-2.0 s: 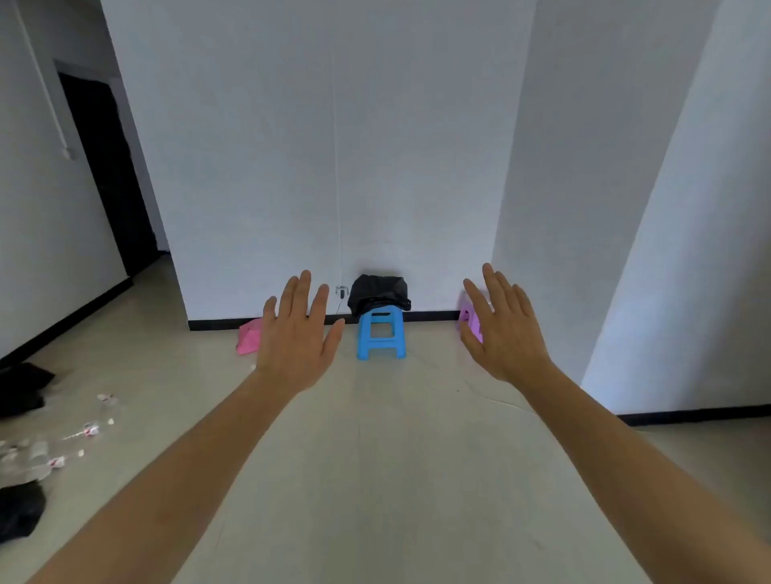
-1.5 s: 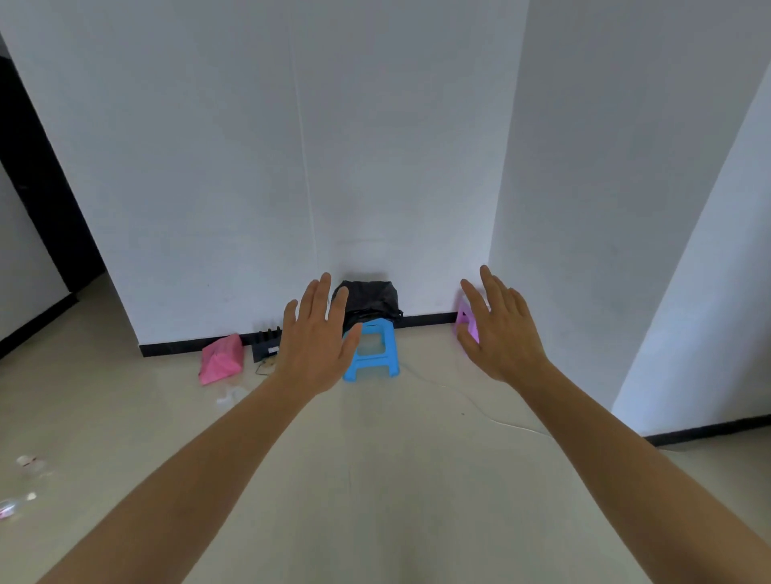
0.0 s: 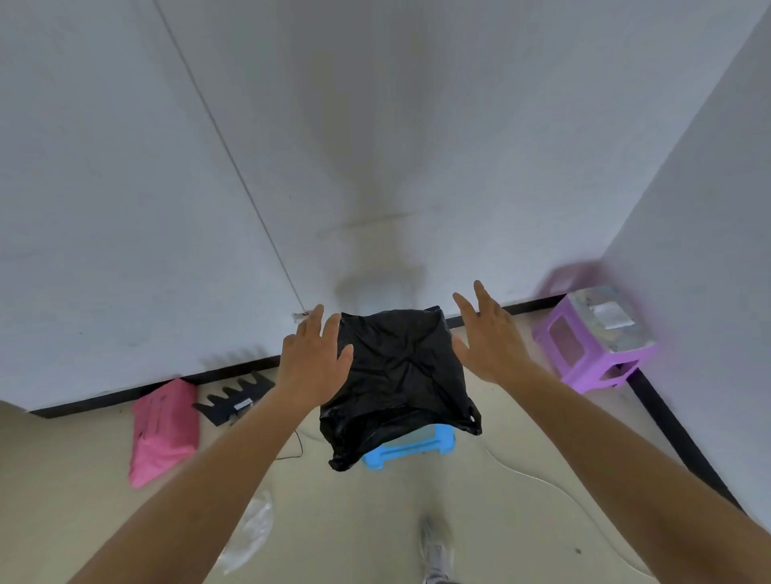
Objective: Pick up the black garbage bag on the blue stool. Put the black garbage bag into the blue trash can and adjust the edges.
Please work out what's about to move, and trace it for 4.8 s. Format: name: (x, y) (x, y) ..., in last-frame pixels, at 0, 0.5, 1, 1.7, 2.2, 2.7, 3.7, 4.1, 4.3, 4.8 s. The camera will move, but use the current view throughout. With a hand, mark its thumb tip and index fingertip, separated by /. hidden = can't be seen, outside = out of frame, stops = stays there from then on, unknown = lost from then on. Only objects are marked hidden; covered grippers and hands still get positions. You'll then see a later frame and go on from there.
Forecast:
black garbage bag: (396, 379) (396, 379) (390, 363) (563, 388) hidden hidden hidden hidden hidden hidden
left hand: (349, 342)/(335, 315) (351, 406)/(331, 385) (339, 387)/(337, 386) (499, 354)/(505, 352) unknown
right hand: (452, 333)/(463, 292) (427, 396)/(443, 356) (439, 372)/(438, 367) (650, 456)/(651, 445) unknown

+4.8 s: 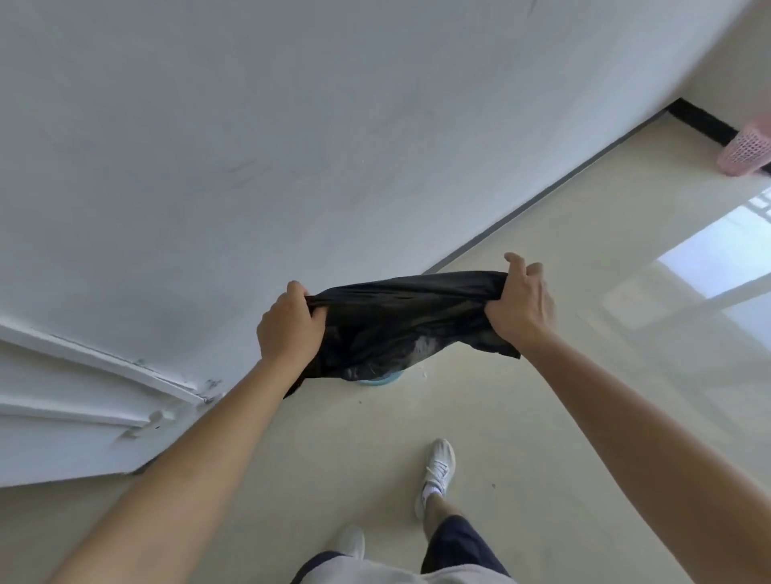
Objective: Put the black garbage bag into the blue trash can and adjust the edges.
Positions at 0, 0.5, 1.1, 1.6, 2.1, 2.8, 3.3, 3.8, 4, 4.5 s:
black garbage bag: (404, 323) (403, 321) (369, 356) (370, 356) (365, 353) (371, 349) (365, 340) (362, 340) (368, 340) (373, 337)
blue perforated trash can: (379, 379) (379, 379) (379, 379) (379, 379) (379, 379) (379, 379) (375, 356) stops
left hand: (316, 303)/(304, 304) (352, 327)/(357, 328) (352, 351)/(354, 355) (361, 334)/(357, 352) (339, 328)/(331, 334) (341, 326)/(335, 340) (324, 323)/(327, 322) (333, 330)/(342, 331) (347, 333)/(344, 340) (344, 328)/(340, 334)
right hand: (500, 304)/(510, 256) (462, 317)/(456, 312) (387, 347)/(381, 332) (381, 351)/(385, 345) (379, 345)/(372, 325) (380, 331)/(389, 328) (385, 315)/(382, 308) (377, 320)/(383, 308) (379, 319)/(387, 308) (389, 330)/(395, 321)

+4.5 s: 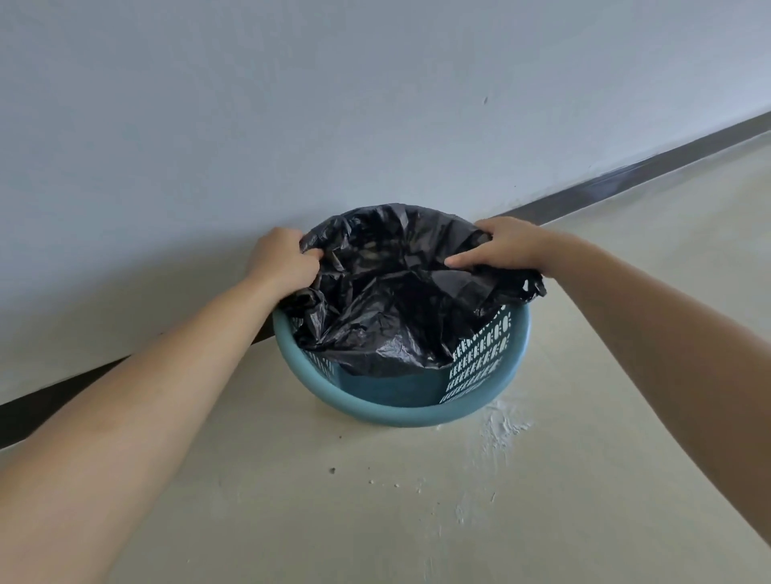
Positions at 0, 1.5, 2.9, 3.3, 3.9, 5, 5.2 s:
black garbage bag: (395, 287) (405, 292) (393, 296) (394, 305) (395, 300) stops
blue perforated trash can: (401, 323) (439, 485) (439, 485) (439, 485) (439, 485) hidden hidden
left hand: (320, 252)/(307, 266) (471, 355)/(478, 359) (499, 366)/(452, 357) (347, 327)/(322, 338) (273, 351)/(289, 367) (354, 315)/(338, 276) (358, 308)/(339, 263)
right hand: (443, 265)/(458, 256) (547, 251)/(523, 293) (481, 276)/(500, 245) (432, 334)/(448, 347) (382, 382)/(374, 391) (458, 291)/(463, 251) (448, 284)/(464, 240)

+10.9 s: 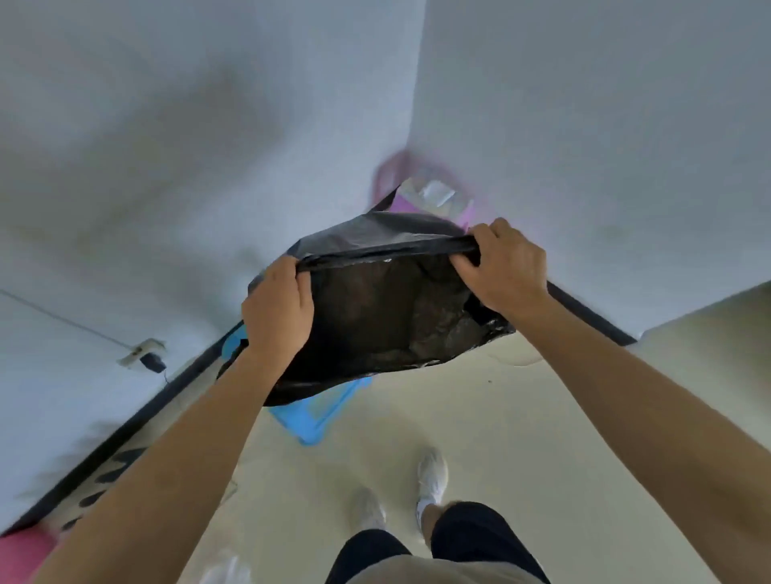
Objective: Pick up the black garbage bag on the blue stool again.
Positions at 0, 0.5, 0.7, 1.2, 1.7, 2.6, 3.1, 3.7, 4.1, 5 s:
black garbage bag: (379, 307) outside outside hidden hidden hidden hidden hidden hidden hidden
left hand: (300, 269)/(294, 276) outside outside unknown
right hand: (456, 250)/(474, 240) outside unknown

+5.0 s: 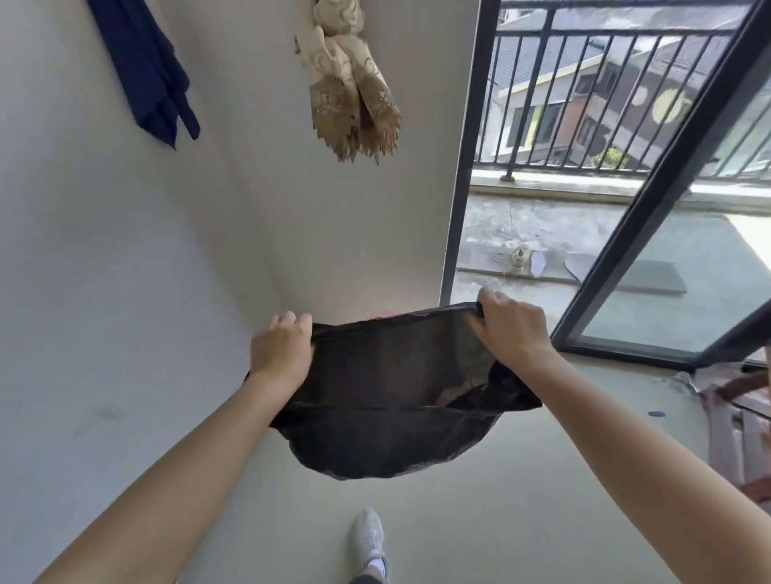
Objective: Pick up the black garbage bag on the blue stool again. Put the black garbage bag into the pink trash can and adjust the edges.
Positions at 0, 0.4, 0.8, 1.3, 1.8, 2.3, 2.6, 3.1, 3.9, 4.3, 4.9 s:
black garbage bag: (395, 391) (397, 298) (402, 287) (383, 321) (384, 344) (379, 346) (382, 337) (377, 342) (379, 340) (378, 350) (381, 358)
pink perforated trash can: (383, 315) (383, 315) (383, 315) (383, 315) (383, 315) (383, 315) (383, 315) (383, 315) (383, 315) (383, 315) (395, 363)
left hand: (303, 339)/(300, 338) (333, 262)/(324, 262) (363, 271)/(353, 279) (363, 333)/(366, 319) (369, 341)/(373, 329) (359, 341)/(360, 329) (357, 331)/(360, 325) (356, 334)/(359, 326) (363, 329)/(355, 328) (356, 337)/(361, 336) (371, 333)/(366, 332)
right hand: (466, 308)/(488, 308) (474, 275)/(480, 266) (444, 280)/(451, 281) (408, 334)/(396, 323) (395, 345)/(384, 341) (391, 348)/(390, 347) (386, 327)/(387, 327) (386, 356)/(384, 357) (407, 336)/(398, 318) (402, 341)/(403, 341) (401, 332)/(407, 332)

